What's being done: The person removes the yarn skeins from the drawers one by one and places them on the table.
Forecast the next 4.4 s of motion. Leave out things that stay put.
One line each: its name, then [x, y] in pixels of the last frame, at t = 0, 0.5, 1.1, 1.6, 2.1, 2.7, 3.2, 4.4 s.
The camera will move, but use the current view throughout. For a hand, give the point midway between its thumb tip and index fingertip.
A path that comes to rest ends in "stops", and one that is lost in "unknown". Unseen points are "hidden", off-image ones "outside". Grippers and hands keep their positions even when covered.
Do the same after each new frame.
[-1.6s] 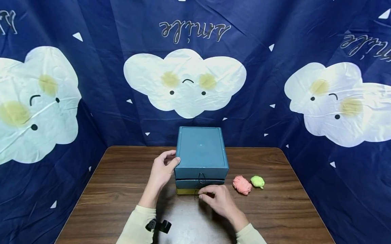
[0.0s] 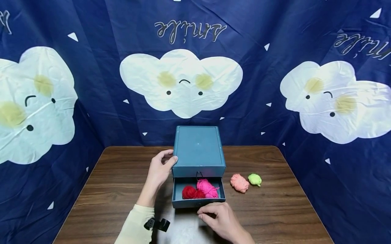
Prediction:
right hand: [193, 216] [191, 222] [193, 221] [197, 215] [200, 200] [197, 189] stops

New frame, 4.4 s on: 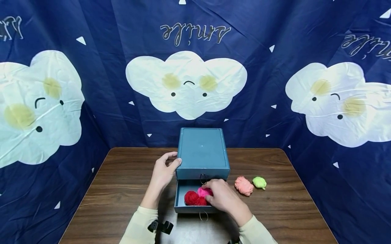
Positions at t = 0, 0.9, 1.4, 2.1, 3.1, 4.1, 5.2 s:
hot pink yarn skein: [206, 193] [210, 193] [218, 191] [234, 190] [244, 198] [244, 202] [244, 203]
right hand: [199, 193] [203, 191] [210, 189] [226, 186] [239, 194] [237, 199] [237, 200]

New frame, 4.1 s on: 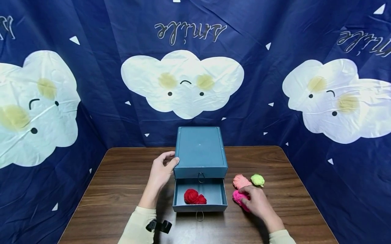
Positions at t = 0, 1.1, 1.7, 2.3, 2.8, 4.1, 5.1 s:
right hand: [236, 198] [236, 199] [230, 192] [217, 190] [209, 192] [191, 196] [192, 198]

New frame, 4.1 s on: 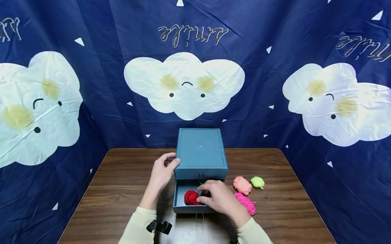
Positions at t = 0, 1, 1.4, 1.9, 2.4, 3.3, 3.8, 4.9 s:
dark red yarn skein: [194, 198] [196, 199] [196, 198] [197, 198] [198, 198] [204, 192] [213, 191] [239, 192]
right hand: [192, 196] [193, 199] [194, 198] [194, 199] [196, 198] [203, 191] [214, 191] [239, 194]

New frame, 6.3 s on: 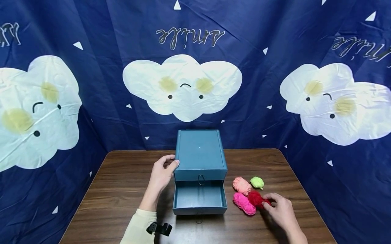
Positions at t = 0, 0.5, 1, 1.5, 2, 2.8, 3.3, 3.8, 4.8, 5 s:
right hand: [259, 202] [263, 204] [262, 205] [258, 201] [248, 197] [226, 202] [220, 208] [216, 210] [202, 220] [200, 221]

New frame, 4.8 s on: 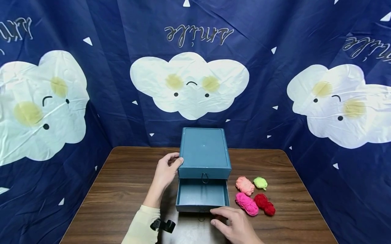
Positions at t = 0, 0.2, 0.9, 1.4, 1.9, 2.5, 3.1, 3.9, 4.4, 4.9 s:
teal plastic drawer with loop pull: [203, 203] [203, 203] [203, 203] [203, 203] [203, 199] [203, 189] [203, 182] stops
right hand: [206, 218] [204, 219] [198, 221] [195, 222] [196, 216] [197, 200] [198, 189] [200, 189] [201, 194] [198, 197]

